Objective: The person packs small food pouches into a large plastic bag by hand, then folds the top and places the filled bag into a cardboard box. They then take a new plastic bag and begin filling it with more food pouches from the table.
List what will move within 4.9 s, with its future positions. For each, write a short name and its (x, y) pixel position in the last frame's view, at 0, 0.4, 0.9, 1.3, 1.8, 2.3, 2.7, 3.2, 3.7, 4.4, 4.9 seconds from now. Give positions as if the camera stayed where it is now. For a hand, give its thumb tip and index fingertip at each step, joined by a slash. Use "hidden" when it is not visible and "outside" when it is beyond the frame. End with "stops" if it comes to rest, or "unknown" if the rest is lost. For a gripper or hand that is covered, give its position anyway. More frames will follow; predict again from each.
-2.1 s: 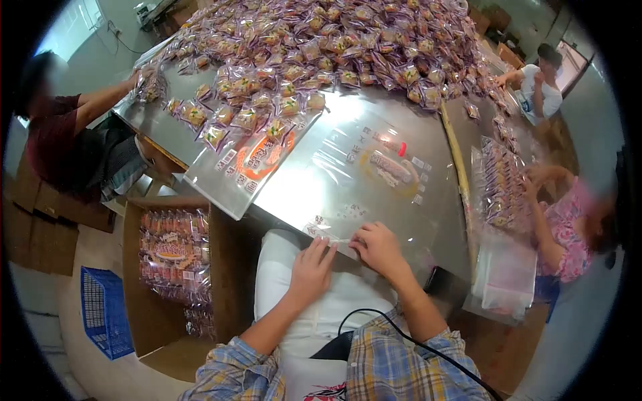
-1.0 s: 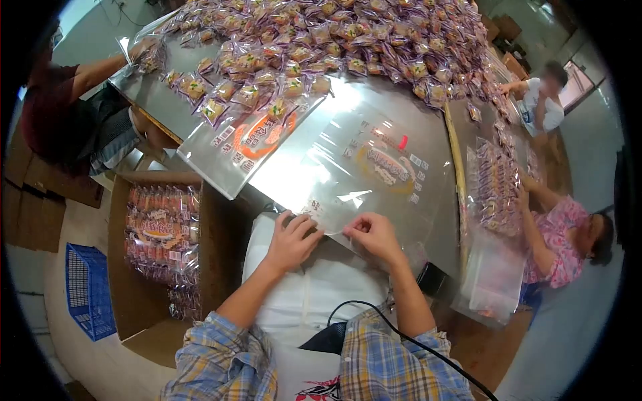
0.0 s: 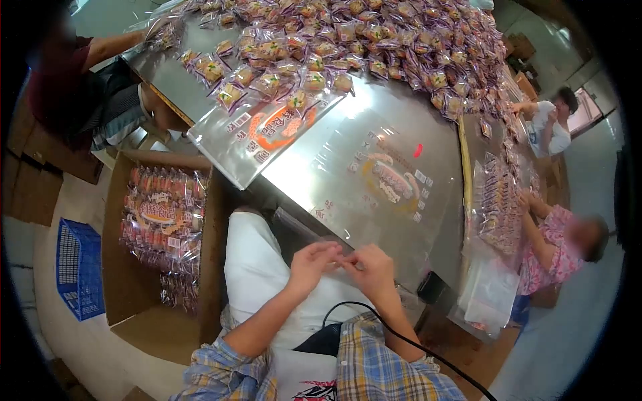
clear printed plastic bag: (379, 198) (378, 207) (379, 207) (376, 209) (392, 194) (382, 180) (383, 188) (382, 182) (386, 186) (382, 192) (404, 213)
left hand: (333, 250)/(337, 243) (333, 262)/(329, 253) (333, 263)/(331, 259) (329, 267)/(326, 262) (377, 278)/(364, 220) (383, 248)/(384, 211) (362, 219)/(361, 188) (364, 210)/(372, 184) (376, 217)/(383, 216) (374, 211)/(373, 212) (317, 177)/(300, 179)
right hand: (343, 264)/(350, 259) (344, 267)/(348, 257) (350, 264)/(355, 258) (351, 265)/(356, 257) (469, 235)/(440, 220) (428, 241)/(442, 231) (415, 245)/(430, 239) (409, 240)/(420, 234) (375, 240)/(381, 221) (408, 230)/(433, 227) (439, 250)/(477, 234)

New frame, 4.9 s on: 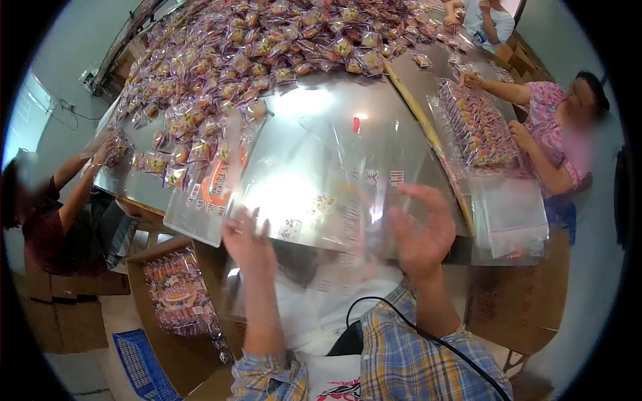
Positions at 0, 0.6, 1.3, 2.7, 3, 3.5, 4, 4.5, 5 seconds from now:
clear printed plastic bag: (326, 206) (326, 244) (314, 201) (319, 131) (318, 131) (320, 130) (323, 130) (318, 130) (317, 131)
left hand: (246, 213)/(237, 221) (295, 267)/(274, 268) (331, 223)/(325, 194) (351, 132)/(332, 112) (353, 133)/(337, 108) (355, 129)/(339, 110) (357, 133)/(342, 114) (350, 131)/(341, 108) (344, 132)/(344, 115)
right hand: (380, 222)/(408, 187) (333, 248)/(340, 239) (301, 227)/(292, 222) (323, 66)/(339, 33) (311, 71)/(327, 39) (320, 65)/(322, 39) (308, 71)/(320, 42) (298, 63)/(318, 41) (302, 66)/(314, 42)

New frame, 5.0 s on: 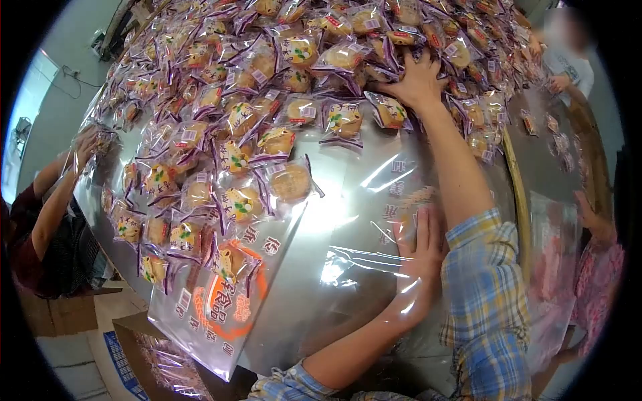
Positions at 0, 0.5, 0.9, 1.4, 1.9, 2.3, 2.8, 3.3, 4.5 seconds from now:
clear printed plastic bag: (391, 236) (390, 235) (391, 236) (389, 240) (418, 259) (415, 318) (399, 339) outside outside
purple-edged pastry pouch: hidden hidden hidden hidden (452, 55) (537, 265) outside outside outside
purple-edged pastry pouch: hidden hidden hidden hidden (465, 64) (557, 312) outside outside outside
purple-edged pastry pouch: hidden hidden hidden hidden (458, 39) (569, 265) outside outside outside
left hand: (434, 254)/(443, 224) (433, 255)/(443, 224) (435, 251)/(444, 221) (435, 255)/(445, 220) (454, 264)/(443, 222) (432, 315)/(414, 284) (429, 341)/(402, 288) outside outside
right hand: (380, 86)/(407, 48) (384, 80)/(409, 48) (383, 81)/(403, 48) (387, 80)/(404, 50) (431, 64)/(442, 30) (500, 301)/(535, 252) outside outside outside

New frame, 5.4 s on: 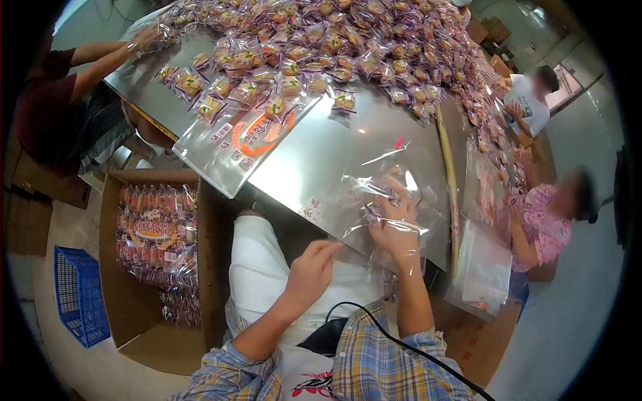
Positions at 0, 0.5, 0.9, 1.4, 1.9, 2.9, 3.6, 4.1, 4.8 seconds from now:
clear printed plastic bag: (389, 209) (380, 213) (375, 214) (369, 209) (372, 218) (366, 212) (370, 206) (369, 211) (366, 209)
purple-edged pastry pouch: (379, 204) (379, 195) (353, 197) (361, 197) (352, 204) (342, 193) (341, 196) (321, 196) (328, 179)
purple-edged pastry pouch: (375, 216) (399, 201) (406, 203) stops
purple-edged pastry pouch: (391, 184) (400, 185) (411, 182) stops
left hand: (332, 255)/(337, 244) (348, 273)/(356, 262) (345, 275)/(351, 265) (327, 262)/(326, 253) (334, 264)/(337, 256) (326, 260)/(326, 242) (311, 184)/(295, 160) (329, 261)/(338, 252) (308, 254)/(316, 243)
right hand: (377, 223)/(381, 191) (379, 210)/(401, 179) (343, 215)/(341, 186) (360, 206)/(374, 186) (362, 207)/(362, 195) (344, 208)/(359, 193) (331, 209)/(344, 190) (320, 203)/(321, 178) (314, 178)/(327, 163)

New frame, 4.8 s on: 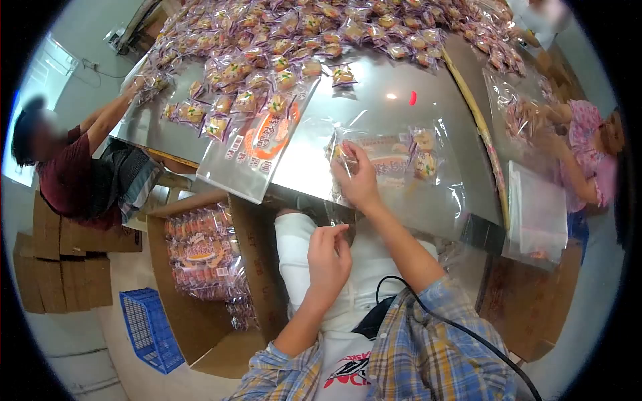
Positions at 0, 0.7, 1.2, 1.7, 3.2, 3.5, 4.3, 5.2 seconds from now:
clear printed plastic bag: (389, 178) (379, 176) (370, 170) (365, 171) (367, 174) (367, 174) (358, 175) (361, 177)
purple-edged pastry pouch: (344, 158) (329, 166) (326, 146) (312, 162) (308, 155) (305, 159) (295, 152) (302, 149)
purple-edged pastry pouch: (425, 165) (425, 165) (425, 165) (425, 165) (425, 165) (425, 165) (425, 165) (330, 178)
left hand: (341, 239)/(345, 227) (348, 227)/(351, 213) (339, 233)/(328, 210) (321, 243)/(320, 224) (330, 247)/(329, 231) (330, 238)/(315, 216) (341, 239)/(336, 223) (315, 240)/(312, 224)
right hand: (329, 161)/(339, 142) (318, 173)/(309, 155) (315, 157)/(327, 128) (321, 167)/(312, 139) (301, 167)/(306, 141) (305, 173)/(294, 149) (285, 169)/(292, 139) (336, 184)/(344, 154)

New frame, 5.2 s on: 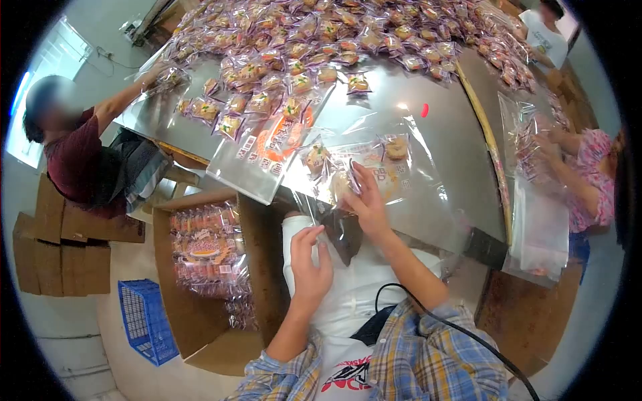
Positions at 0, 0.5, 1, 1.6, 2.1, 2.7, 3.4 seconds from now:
clear printed plastic bag: (371, 185) (365, 182) (364, 181) (367, 180) (414, 191) (411, 195) (404, 190)
purple-edged pastry pouch: (316, 158) (316, 158) (316, 158) (316, 152) (374, 162) (380, 168) (361, 156)
purple-edged pastry pouch: (343, 185) (315, 182) (319, 186) (303, 170) (394, 169) (362, 182) (356, 172)
left hand: (321, 245)/(320, 229) (321, 244)/(327, 229) (324, 247)/(331, 231) (325, 251)/(333, 230) (397, 250)/(410, 233) (371, 241)/(375, 229) (362, 243)/(361, 228)
right hand: (346, 191)/(355, 162) (305, 191)/(315, 164) (338, 202)/(319, 189) (309, 177)/(326, 154) (383, 172)/(406, 153) (371, 193)/(376, 170) (353, 177)/(362, 162)

